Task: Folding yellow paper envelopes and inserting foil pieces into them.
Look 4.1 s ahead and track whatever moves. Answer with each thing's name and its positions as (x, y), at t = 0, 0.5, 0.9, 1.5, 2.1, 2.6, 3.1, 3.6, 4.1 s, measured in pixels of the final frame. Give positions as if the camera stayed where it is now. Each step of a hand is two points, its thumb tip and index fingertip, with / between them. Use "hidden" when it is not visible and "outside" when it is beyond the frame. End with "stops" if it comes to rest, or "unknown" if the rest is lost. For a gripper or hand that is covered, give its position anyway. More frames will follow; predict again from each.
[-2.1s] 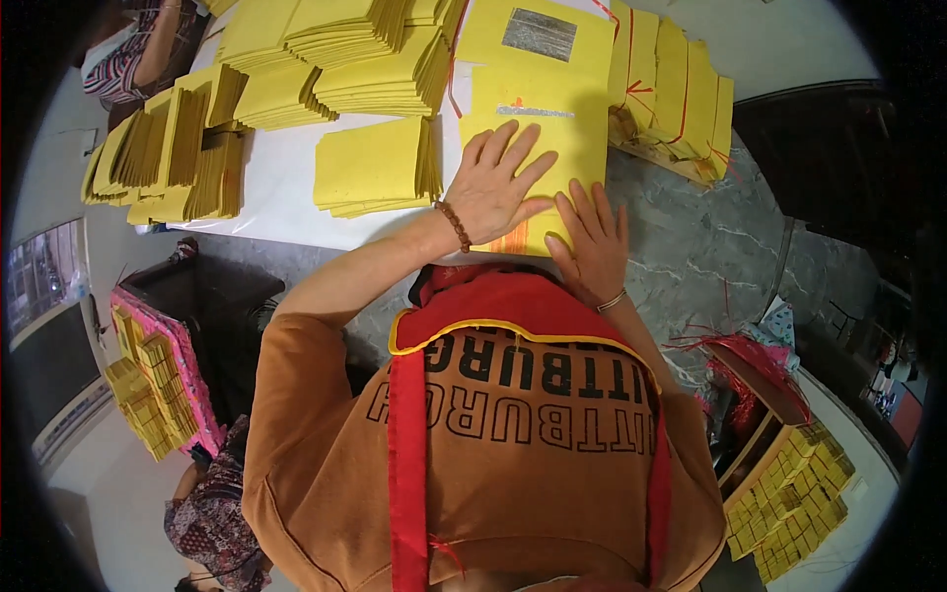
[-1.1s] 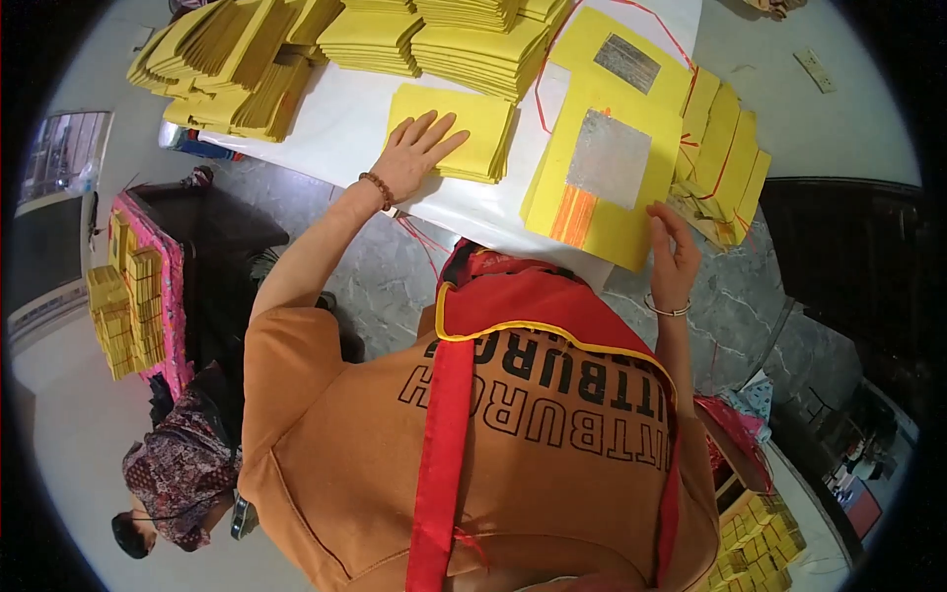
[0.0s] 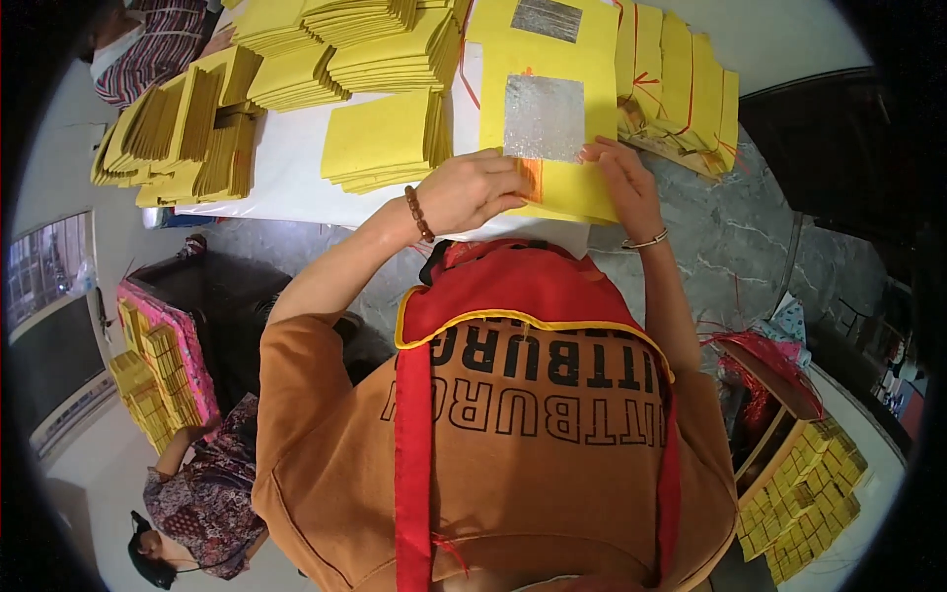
yellow foil paper sheet: (546, 136) (546, 131) (547, 128) (549, 159) (549, 135) (547, 134) (541, 134) (545, 146) (445, 104)
left hand: (520, 208)/(524, 190) (512, 183)/(513, 183) (512, 184)/(517, 177) (485, 181)/(500, 167) (500, 145)/(496, 156) (504, 129)/(489, 94) unknown
right hand: (600, 160)/(587, 150) (622, 150)/(593, 144) (592, 183)/(589, 158) (597, 206)/(595, 185) (594, 156)/(603, 125) (591, 154)/(600, 126) (574, 185)/(591, 143) (592, 199)/(592, 155) (667, 163)/(659, 124)

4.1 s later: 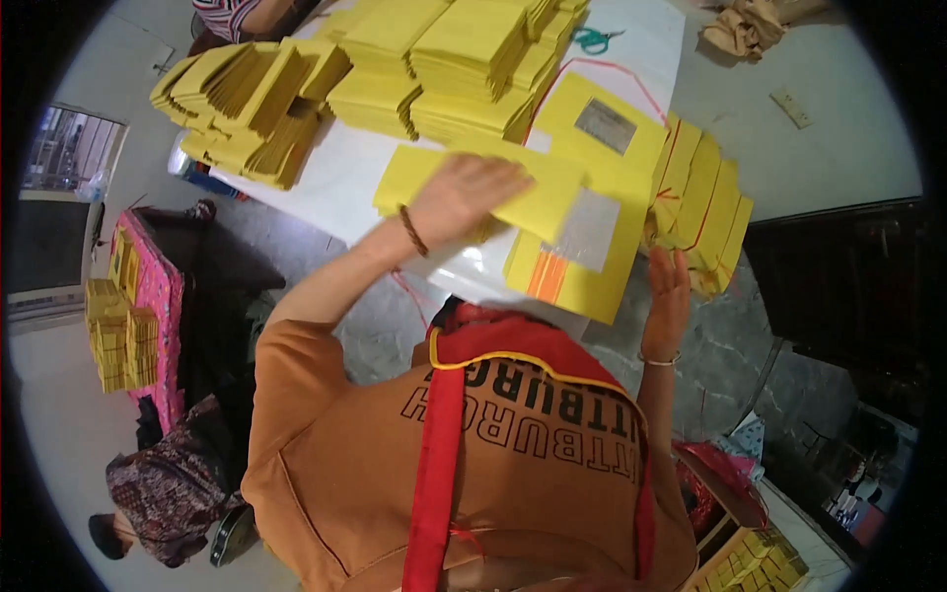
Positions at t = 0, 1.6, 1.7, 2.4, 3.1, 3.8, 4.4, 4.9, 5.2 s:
yellow foil paper sheet: (511, 185) (438, 187) stops
yellow foil paper sheet: (579, 241) (577, 237) (578, 239) (591, 239) (601, 241) (587, 261) (579, 249) stops
left hand: (495, 212)/(531, 183) (534, 295)/(552, 271) (537, 293)/(552, 272) (550, 263)/(551, 265) (557, 278)/(556, 274) (532, 278)/(536, 275) (529, 259)/(529, 258) (529, 255)/(522, 240) (517, 252)/(514, 220)
right hand: (674, 283)/(674, 248) (607, 278)/(607, 268) (611, 277)/(609, 268) (653, 275)/(622, 270) (623, 295)/(629, 275) (616, 317)/(620, 304) (619, 275)/(634, 252) (616, 272)/(631, 253) (617, 272)/(628, 258)

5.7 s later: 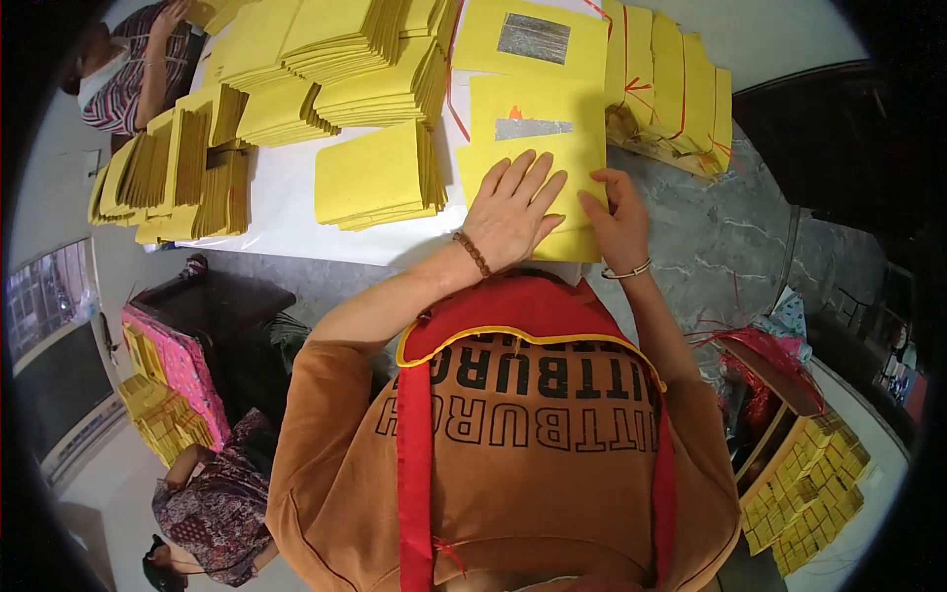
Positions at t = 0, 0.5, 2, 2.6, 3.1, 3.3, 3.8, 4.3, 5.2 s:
yellow foil paper sheet: (533, 184) (533, 183) (383, 173) hidden hidden hidden hidden hidden hidden
stack of folded yellow papers: (379, 179) (379, 179) (389, 180) (393, 176) (394, 190) (381, 187) (401, 186) (367, 167) (377, 177)
left hand: (556, 219)/(561, 174) (551, 230)/(564, 184) (382, 210)/(374, 166) (364, 188)/(376, 173) (355, 210)/(339, 158) (344, 220)/(319, 141) (379, 223)/(369, 162) (324, 227)/(307, 158) (370, 208)/(348, 165)
right hand: (585, 196)/(593, 178) (552, 260)/(560, 216) (410, 176)/(431, 140) (432, 176)/(452, 156) (422, 214)/(479, 158) (396, 231)/(459, 147) (410, 231)/(468, 159) (404, 205)/(411, 171) (419, 135)/(400, 124)

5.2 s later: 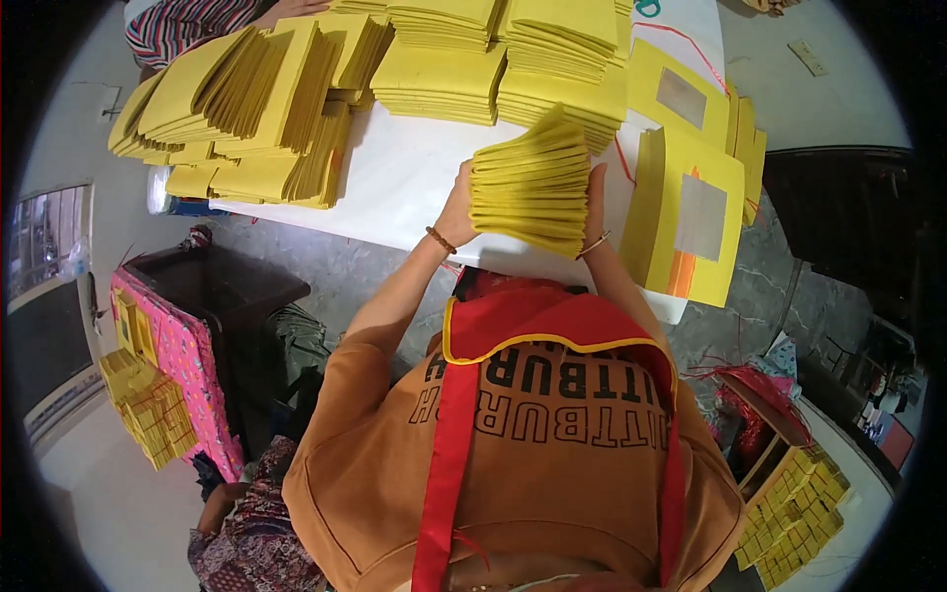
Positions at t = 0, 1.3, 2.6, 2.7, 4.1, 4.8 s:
left hand: (508, 215)/(492, 162) (521, 253)/(516, 158) (516, 213)/(551, 119) (509, 209)/(537, 112) (479, 223)/(473, 150) (497, 208)/(502, 109)
right hand: (604, 161)/(565, 138) (531, 227)/(584, 164) (533, 212)/(581, 151) (552, 195)/(591, 149) (532, 222)/(566, 170) (544, 240)/(616, 160)

